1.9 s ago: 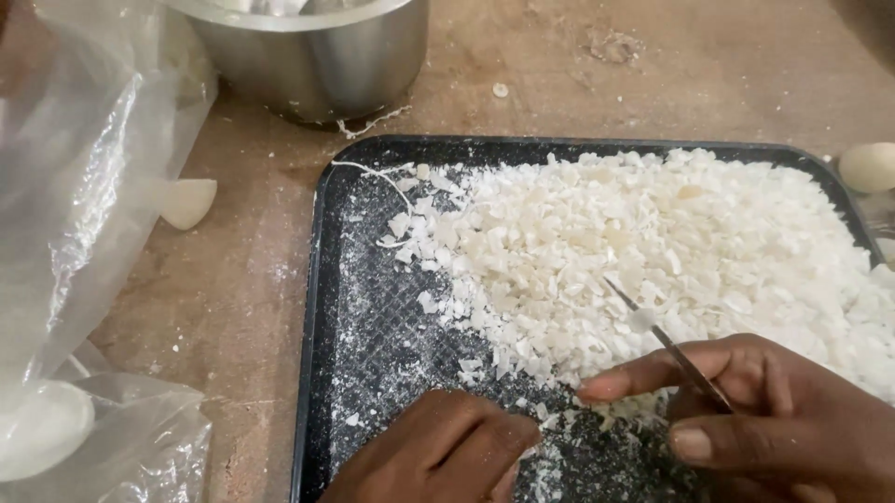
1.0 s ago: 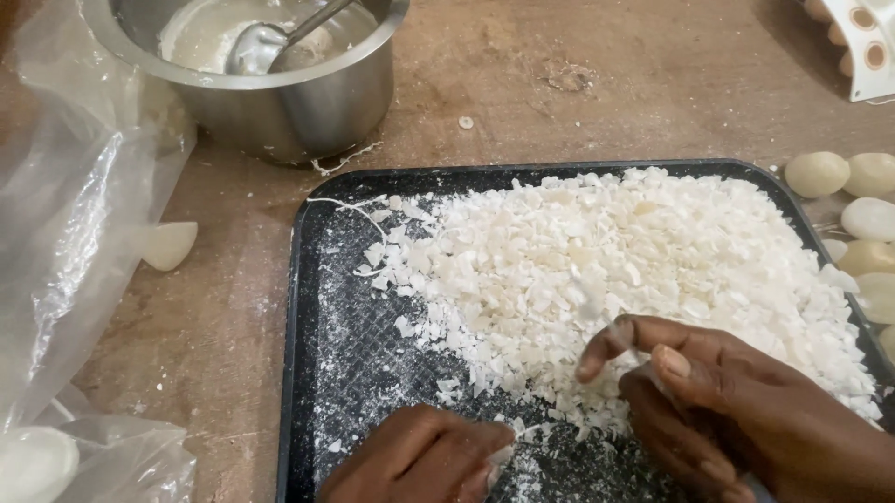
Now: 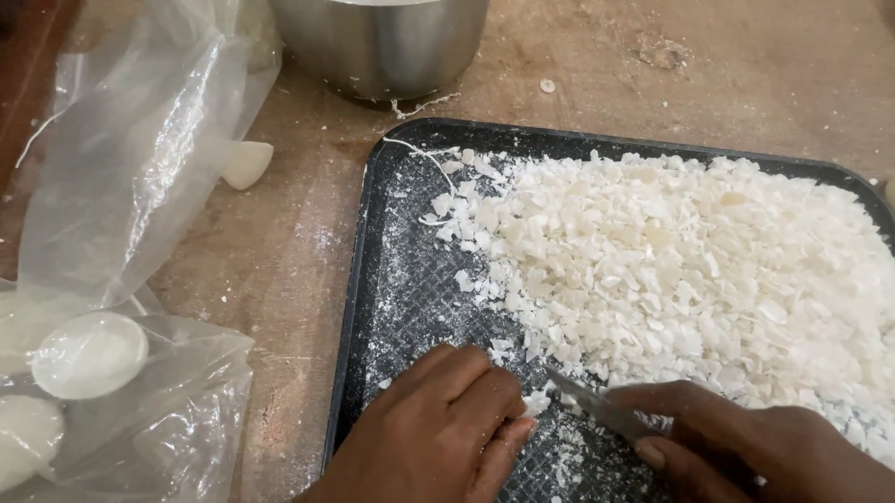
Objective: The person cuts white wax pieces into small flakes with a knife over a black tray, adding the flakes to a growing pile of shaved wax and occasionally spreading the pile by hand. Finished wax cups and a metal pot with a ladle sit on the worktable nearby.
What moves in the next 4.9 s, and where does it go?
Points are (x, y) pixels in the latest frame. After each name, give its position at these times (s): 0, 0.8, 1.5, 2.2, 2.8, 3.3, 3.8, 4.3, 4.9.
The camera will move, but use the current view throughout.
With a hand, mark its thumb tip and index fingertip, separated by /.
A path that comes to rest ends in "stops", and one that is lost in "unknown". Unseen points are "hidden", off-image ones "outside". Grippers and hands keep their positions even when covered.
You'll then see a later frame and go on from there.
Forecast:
small steel knife: (604, 412) (603, 385) (597, 407) (597, 424) (597, 428) (604, 429) (612, 432) (604, 418) (607, 396)
small white wax piece with wick: (533, 404) (524, 401) (517, 391) (505, 391) hidden hidden hidden hidden (499, 375)
left hand: (526, 430)/(505, 423) (515, 427)/(515, 406) (514, 418)/(501, 405) (489, 422)/(496, 387) (526, 436)/(525, 388) (532, 432)/(521, 409) (536, 417)/(521, 422) (508, 418)/(507, 398) (497, 408)/(533, 333)
right hand: (648, 460)/(626, 420) (679, 478)/(630, 394) (673, 491)/(628, 399) (661, 498)/(645, 458) outside/(649, 471) (662, 491)/(657, 456) (666, 495)/(679, 468) (657, 480)/(674, 456) (668, 458)/(679, 449)

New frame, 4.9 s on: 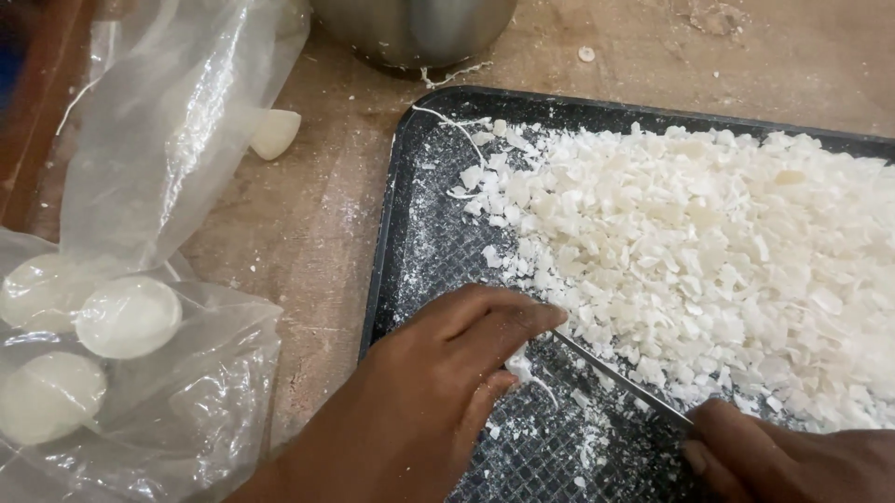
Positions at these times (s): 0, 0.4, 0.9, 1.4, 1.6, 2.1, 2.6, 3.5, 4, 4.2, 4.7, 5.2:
small steel knife: (629, 386) (614, 394) (609, 395) (604, 402) (608, 405) (607, 410) (606, 422) (613, 419) (619, 423) (620, 418) (612, 417) (604, 422)
small white wax piece with wick: (519, 367) (532, 369) (515, 385) stops
left hand: (515, 398)/(555, 322) (537, 405)/(542, 320) (543, 413)/(541, 337) (509, 366)/(512, 358) (506, 372)/(517, 358) (495, 397)/(511, 356) (507, 408)/(508, 366) (532, 368)/(480, 238) (540, 383)/(471, 216) (538, 379)/(477, 210) (538, 378)/(482, 211) (506, 416)/(503, 305)
right hand: (691, 451)/(704, 444) (677, 474)/(691, 454) (677, 473)/(686, 454) (668, 481)/(678, 461) (672, 483)/(679, 463) (673, 483)/(688, 465) (680, 495)/(683, 466) (687, 489)/(685, 446) (697, 495)/(693, 449) (697, 492)/(693, 447) (668, 478)/(676, 460) (680, 496)/(698, 485)

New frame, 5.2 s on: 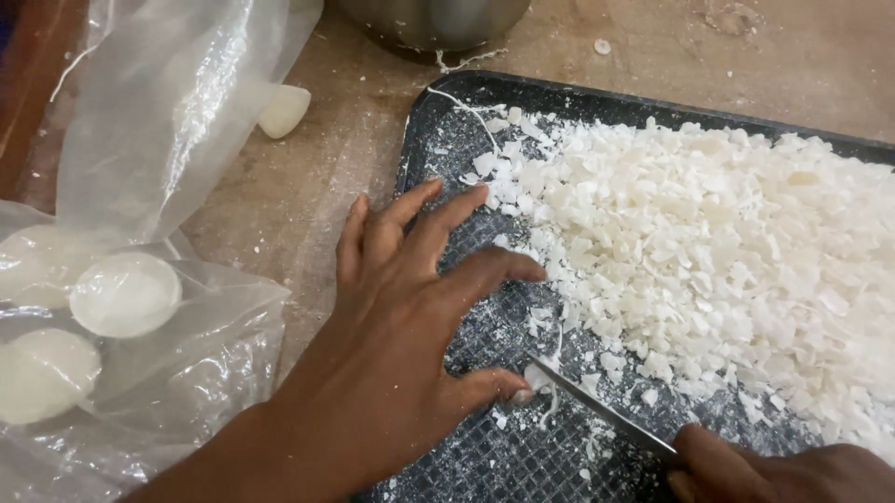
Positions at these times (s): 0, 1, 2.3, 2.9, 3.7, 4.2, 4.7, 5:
small steel knife: (610, 415) hidden (604, 401) (637, 335) (591, 387) (589, 390) (583, 380) (609, 364)
small white wax piece with wick: (538, 376) (538, 363) (542, 358) (538, 358) (556, 360) (551, 357) stops
left hand: (536, 402)/(542, 290) (537, 387)/(514, 372) (543, 396)/(534, 361) (534, 378)/(537, 349) (539, 387)/(543, 369) (538, 382)/(536, 368) (534, 378)/(534, 362) (540, 375)/(530, 361)

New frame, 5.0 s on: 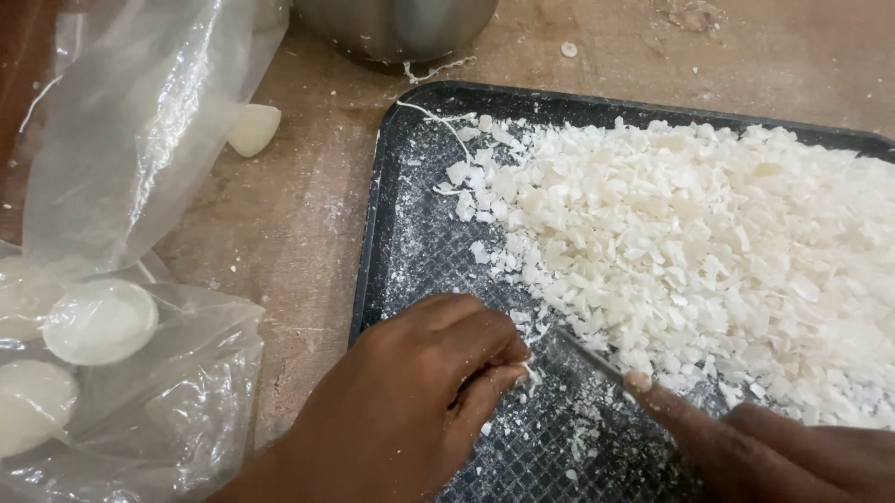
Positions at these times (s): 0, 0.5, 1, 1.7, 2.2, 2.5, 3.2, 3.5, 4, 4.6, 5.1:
small steel knife: (598, 362) (577, 385) (565, 386) (587, 367) (585, 399) (584, 396) (566, 382) (592, 397) (603, 405) (609, 432) (605, 420)
small white wax piece with wick: (526, 361) (531, 359) (526, 367) (539, 373) (541, 368) (543, 366) (542, 366) (544, 364) (548, 369) (552, 388) (551, 387)
left hand: (518, 380)/(508, 367) (521, 384)/(510, 369) (514, 384)/(510, 371) (529, 402)/(525, 387) (532, 400)/(515, 390) (527, 396)/(516, 395) (524, 384)/(514, 383) (535, 391)/(517, 376) (539, 392)/(527, 377) (532, 396)/(536, 384) (508, 385)/(522, 388)
right hand: (726, 477)/(673, 418) (700, 500)/(635, 429) (684, 499)/(623, 421) (697, 486)/(641, 411) (718, 485)/(663, 442) (698, 490)/(642, 431) (664, 488)/(612, 420) (661, 484)/(611, 397) (668, 486)/(656, 449) (674, 496)/(660, 470) (664, 481)/(651, 460)

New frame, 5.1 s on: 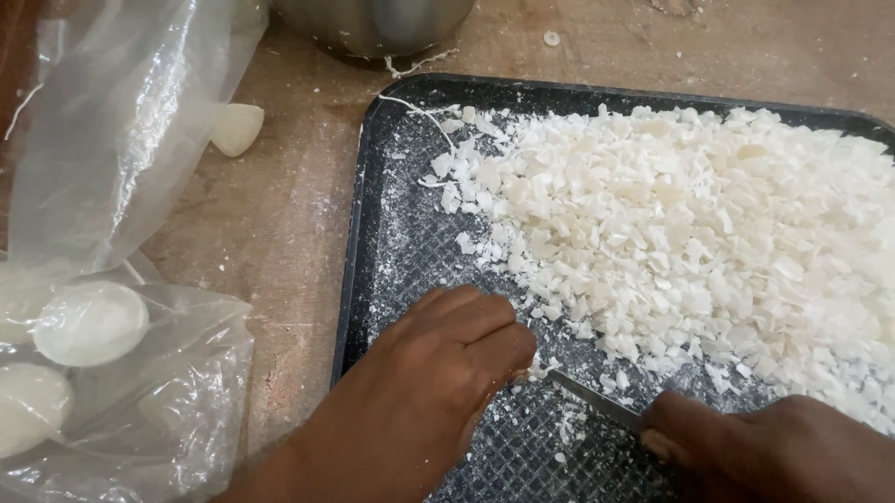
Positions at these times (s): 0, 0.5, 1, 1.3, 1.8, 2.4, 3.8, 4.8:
small steel knife: (601, 404) (602, 404) (595, 401) (591, 398) (594, 404) (583, 391) (583, 415) (594, 431)
small white wax piece with wick: (536, 370) (532, 370) (531, 368) (535, 357) (556, 367) (565, 353) (574, 377) (574, 379)
left hand: (494, 370)/(507, 372) (522, 382)/(521, 375) (512, 383)/(518, 371) (518, 383)/(517, 370) (540, 377)/(550, 354) (551, 367)/(549, 349) (574, 396)/(577, 366) (546, 382)/(564, 377)
right hand: (661, 463)/(648, 443) (658, 450)/(667, 461) (638, 421)/(684, 470) (631, 416)/(664, 464) (642, 433)/(666, 469) (625, 422)/(635, 449) (623, 447)/(653, 484) (650, 459)/(678, 498)

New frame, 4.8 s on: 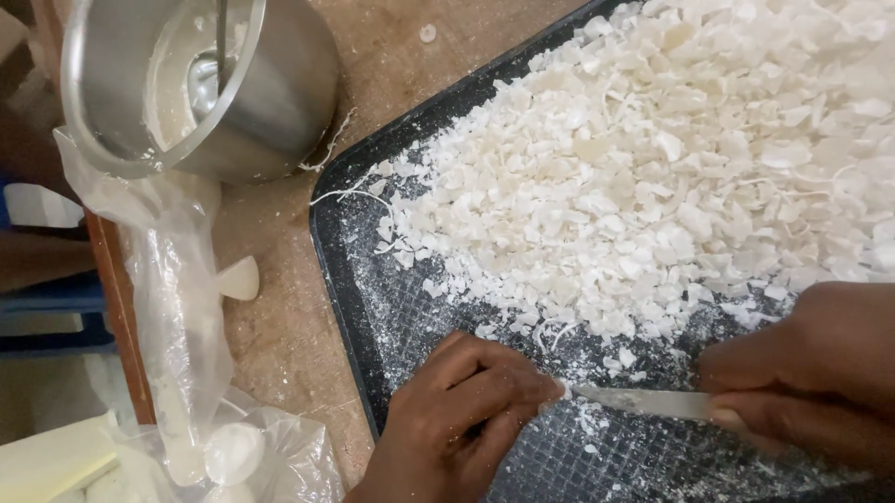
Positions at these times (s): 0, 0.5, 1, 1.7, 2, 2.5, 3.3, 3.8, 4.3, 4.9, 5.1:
small steel knife: (650, 402) (642, 408) (628, 402) (639, 399) (646, 410) (654, 414) (656, 414) (656, 414) (644, 426) (663, 416) (658, 406)
small white wax piece with wick: (564, 390) (563, 396) (559, 394) (565, 398) (569, 398) (573, 395) (573, 400) (578, 398) (579, 399) (584, 397) (587, 397)
left hand: (536, 404)/(550, 393) (537, 403)/(551, 398) (535, 399)/(548, 398) (543, 404)/(555, 400) (572, 423)/(558, 404) (561, 409)/(567, 374) (562, 414)/(564, 387) (564, 412)/(573, 391) (550, 407)/(565, 405) (566, 408)/(570, 395) (566, 408)/(572, 396)
right hand: (719, 420)/(776, 451) (694, 429)/(756, 456) (681, 424)/(742, 455) (694, 428)/(745, 457) (703, 441)/(749, 455) (709, 440)/(757, 449) (721, 439)/(764, 447) (717, 440)/(759, 445) (699, 459)/(734, 451) (731, 440)/(773, 439) (725, 433)/(763, 433)

